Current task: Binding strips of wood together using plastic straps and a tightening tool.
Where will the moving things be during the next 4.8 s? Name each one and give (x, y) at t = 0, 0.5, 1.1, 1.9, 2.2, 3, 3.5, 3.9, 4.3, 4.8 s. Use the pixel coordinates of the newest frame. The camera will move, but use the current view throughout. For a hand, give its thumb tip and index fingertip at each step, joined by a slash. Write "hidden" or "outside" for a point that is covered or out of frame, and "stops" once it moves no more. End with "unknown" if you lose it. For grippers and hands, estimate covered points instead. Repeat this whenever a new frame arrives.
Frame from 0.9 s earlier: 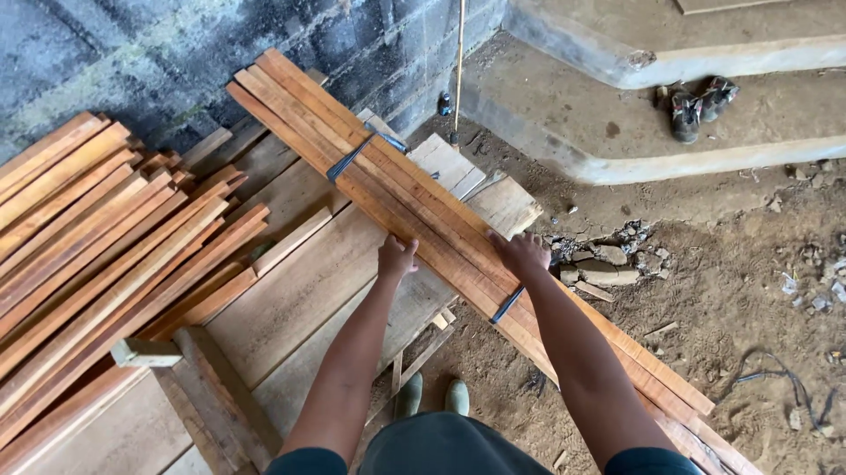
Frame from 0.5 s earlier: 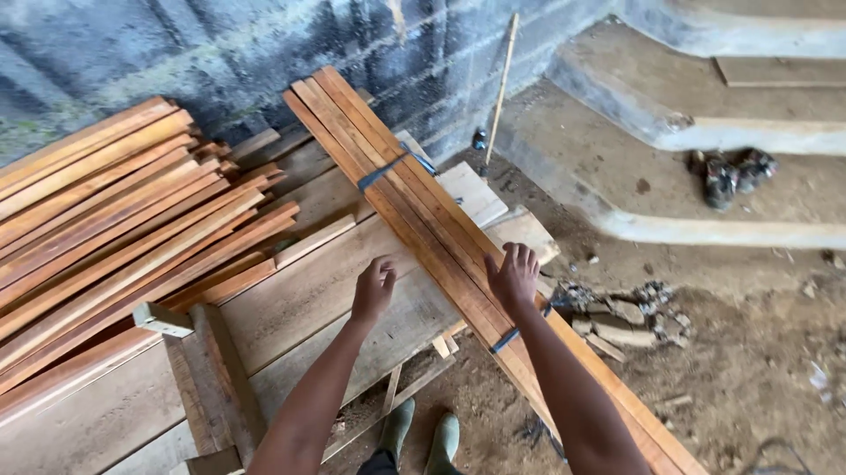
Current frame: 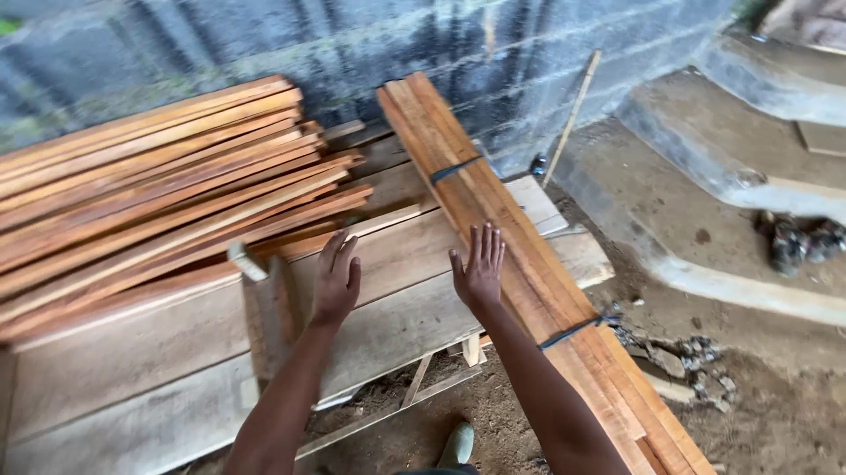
left hand: (355, 259)/(357, 238) (186, 331)/(179, 307) outside outside outside outside outside outside outside outside
right hand: (450, 251)/(473, 227) (284, 290)/(304, 256) (122, 305)/(131, 271) (229, 261)/(250, 243) (219, 265)/(248, 239) (207, 285)/(249, 242) (206, 279)/(250, 248) (229, 228)/(253, 211) (143, 193)/(132, 161) (103, 197)/(103, 160)

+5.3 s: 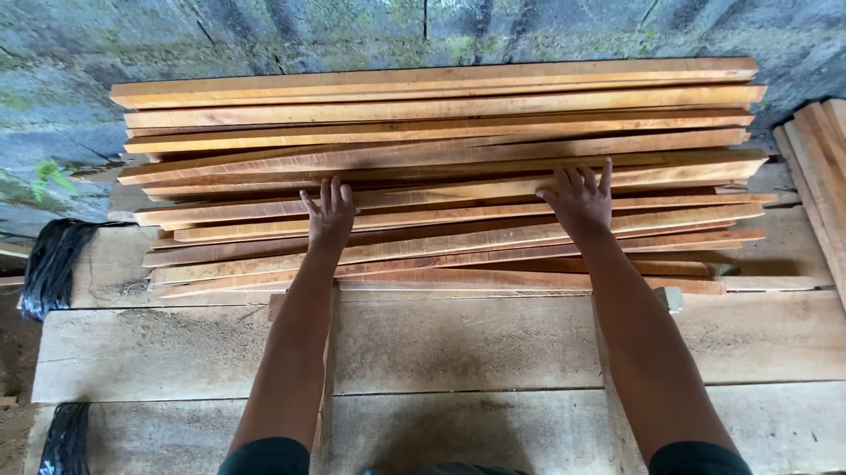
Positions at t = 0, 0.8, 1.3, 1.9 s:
long brown wooden strip: (449, 193) (424, 223) (461, 316) (464, 379)
left hand: (353, 205)/(342, 194) (339, 224)/(332, 218) (382, 333)/(353, 309) (391, 391)/(367, 367)
right hand: (538, 193)/(555, 168) (563, 233)/(564, 203) (590, 314)/(593, 296) (538, 388)/(566, 366)

